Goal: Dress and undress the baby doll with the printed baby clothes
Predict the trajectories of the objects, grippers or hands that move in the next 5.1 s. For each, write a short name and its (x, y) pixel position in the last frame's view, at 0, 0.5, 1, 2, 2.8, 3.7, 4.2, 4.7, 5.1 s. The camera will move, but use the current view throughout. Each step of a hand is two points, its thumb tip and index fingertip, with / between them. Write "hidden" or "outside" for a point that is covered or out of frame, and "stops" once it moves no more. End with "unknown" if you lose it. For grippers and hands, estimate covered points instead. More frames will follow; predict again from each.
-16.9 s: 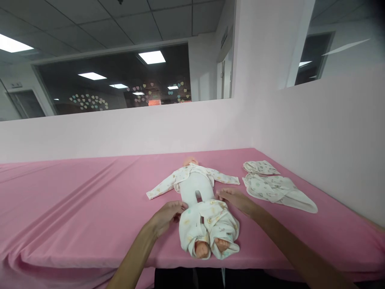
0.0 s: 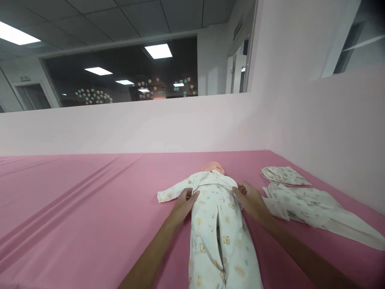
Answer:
printed baby top: (213, 179) (215, 184) (215, 191) (213, 191) (216, 195) (213, 195) (208, 196) (212, 197) (213, 197)
printed baby pants: (221, 235) (221, 245) stops
left hand: (198, 191)/(197, 192) (192, 190)/(190, 195) (188, 218)/(184, 221) (218, 211)/(209, 220) (211, 188)/(207, 197) (209, 175)/(213, 176) (204, 178)/(205, 180) (209, 184)/(213, 182) (210, 181)/(213, 183)
right hand: (235, 187)/(236, 190) (235, 213)/(232, 215) (246, 215)/(250, 225) (216, 177)/(220, 183) (219, 173)/(217, 175) (216, 172)/(218, 171) (212, 182)/(213, 184) (217, 183)/(219, 187) (216, 180)/(219, 185)

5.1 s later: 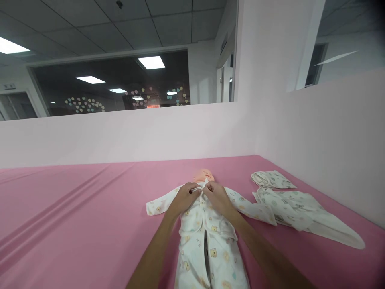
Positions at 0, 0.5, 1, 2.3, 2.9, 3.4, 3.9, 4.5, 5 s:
printed baby top: (203, 207) (203, 206) (199, 201) (205, 210) (205, 210) (228, 201) (231, 202) (226, 195) (199, 207)
left hand: (200, 190)/(203, 192) (194, 187)/(195, 190) (193, 200)/(199, 198) (201, 201)/(203, 204) (197, 201)/(203, 205) (163, 187)/(166, 187) (161, 192)/(165, 190) (174, 193)/(175, 193) unknown
right hand: (206, 189)/(209, 194) (211, 184)/(212, 189) (206, 203)/(204, 205) (208, 202)/(211, 206) (207, 206)/(209, 208) unknown

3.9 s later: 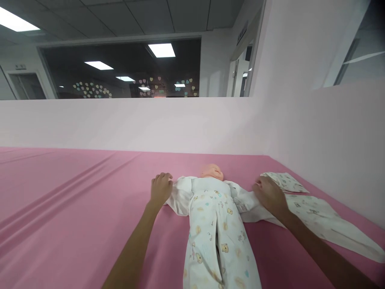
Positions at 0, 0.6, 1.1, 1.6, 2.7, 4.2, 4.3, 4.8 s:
printed baby top: (239, 198) (236, 191) (207, 200) (178, 208) (244, 200) (254, 209) (251, 213) (257, 211)
left hand: (168, 181)/(172, 180) (181, 184)/(182, 184) unknown
right hand: (256, 185)/(256, 187) (191, 195)/(186, 184) (192, 190)/(187, 182) (177, 194)/(175, 192) (180, 191)/(177, 186) (273, 186)/(277, 186) (258, 191)/(264, 195) (276, 195)/(273, 198)

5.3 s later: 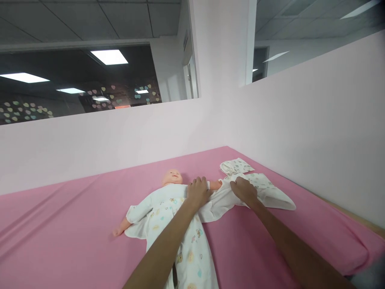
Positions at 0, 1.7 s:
left hand: (211, 190)/(205, 184) (155, 204)/(162, 206)
right hand: (235, 183)/(236, 187) (187, 196)/(176, 200)

